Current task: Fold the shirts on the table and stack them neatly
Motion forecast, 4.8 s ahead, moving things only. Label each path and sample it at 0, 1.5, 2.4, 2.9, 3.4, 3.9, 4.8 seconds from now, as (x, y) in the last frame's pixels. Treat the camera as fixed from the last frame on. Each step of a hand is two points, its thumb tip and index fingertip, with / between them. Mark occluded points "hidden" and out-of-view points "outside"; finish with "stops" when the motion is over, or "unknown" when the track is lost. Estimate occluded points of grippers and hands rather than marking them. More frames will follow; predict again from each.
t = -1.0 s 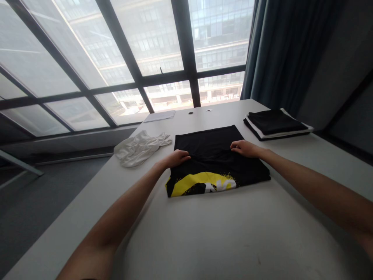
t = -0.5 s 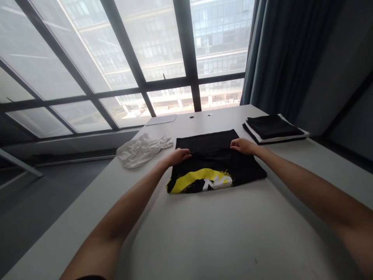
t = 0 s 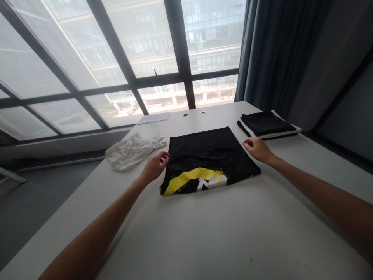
black T-shirt with yellow and white print: (206, 159) (210, 167) stops
left hand: (170, 158)/(170, 158) (172, 168)/(167, 169) (194, 180)/(192, 168) stops
right hand: (244, 145)/(243, 146) (242, 157)/(244, 159) (231, 171)/(227, 161) (232, 171)/(235, 160) (237, 164)/(239, 154) (225, 177)/(222, 163) (245, 159)/(245, 159)

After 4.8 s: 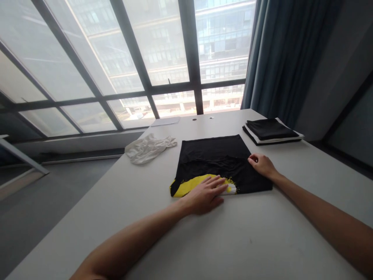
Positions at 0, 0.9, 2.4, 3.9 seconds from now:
left hand: (223, 199)/(229, 185) (205, 171)/(207, 164) (184, 163)/(183, 165) (202, 174)/(202, 161)
right hand: (249, 159)/(249, 160) (236, 167)/(234, 158) (251, 155)/(251, 157) (247, 161)/(247, 153)

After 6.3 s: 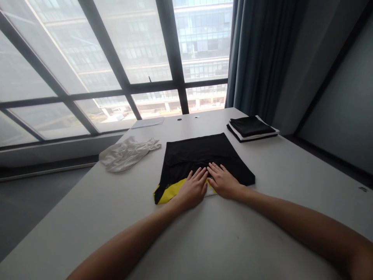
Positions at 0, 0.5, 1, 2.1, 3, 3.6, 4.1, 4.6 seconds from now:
black T-shirt with yellow and white print: (201, 164) (201, 164) (201, 164) (202, 166) (201, 179) (203, 170) stops
left hand: (207, 183)/(209, 171) (209, 185)/(209, 172) (209, 185)/(209, 172) (160, 205)/(168, 199) (146, 205)/(152, 201) (168, 162)/(166, 164) (166, 161)/(166, 163) (197, 160)/(199, 154)
right hand: (208, 178)/(206, 166) (218, 168)/(217, 158) (220, 164)/(220, 156) (252, 184)/(245, 180) (266, 172)/(262, 171) (227, 145)/(227, 146) (225, 144)/(225, 146) (206, 155)/(205, 151)

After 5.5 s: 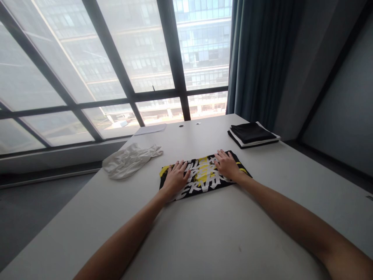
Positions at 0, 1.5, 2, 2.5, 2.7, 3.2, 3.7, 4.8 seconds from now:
left hand: (191, 170)/(189, 163) (204, 168)/(202, 160) (199, 166)/(195, 160) (170, 164)/(170, 160) (174, 166)/(174, 160) (164, 183)/(161, 186) (159, 202)/(154, 207) (170, 169)/(168, 165)
right hand: (215, 161)/(214, 154) (203, 164)/(203, 159) (223, 157)/(223, 151) (224, 155)/(224, 149) (222, 154)/(220, 147) (215, 164)/(216, 158) (216, 165)/(216, 159) (191, 169)/(194, 161)

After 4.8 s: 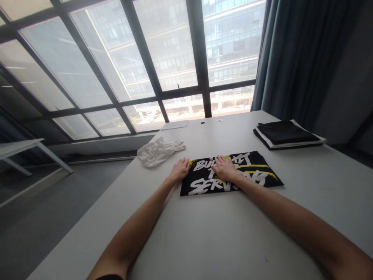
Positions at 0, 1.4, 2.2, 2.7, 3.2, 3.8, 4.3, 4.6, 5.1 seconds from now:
black T-shirt with yellow and white print: (227, 172) (227, 172) (234, 172) (236, 172) (250, 164) (250, 163) (252, 163) (251, 169) (251, 169)
left hand: (191, 164)/(190, 159) (192, 161)/(191, 154) (205, 171)/(204, 160) (196, 186)/(196, 186) (243, 167)/(243, 167) (271, 177)/(270, 177) (270, 171)/(271, 173) (244, 160)/(244, 154) (249, 177)/(250, 165)
right hand: (211, 166)/(214, 158) (215, 160)/(213, 158) (209, 163)/(210, 162) (209, 155)/(211, 154) (239, 142)/(242, 141) (254, 148)/(255, 147) (260, 148)/(257, 147) (247, 154)/(244, 149) (246, 158)/(245, 151)

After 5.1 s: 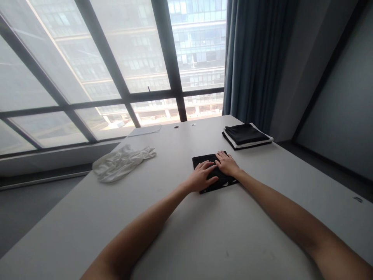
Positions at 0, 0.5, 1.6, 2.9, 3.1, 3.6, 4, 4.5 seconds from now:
left hand: (217, 178)/(217, 166) (206, 187)/(206, 187) (206, 163)/(201, 157) (241, 198)/(245, 185) (241, 199)/(245, 185) (213, 163)/(214, 156) (207, 166)/(207, 159) (229, 178)/(229, 167)
right hand: (216, 161)/(215, 154) (216, 161)/(216, 154) (216, 161)/(216, 153) (234, 140)/(222, 143) (232, 143)/(219, 148) (235, 143)/(229, 143) (217, 158)/(217, 153) (234, 146)/(229, 149)

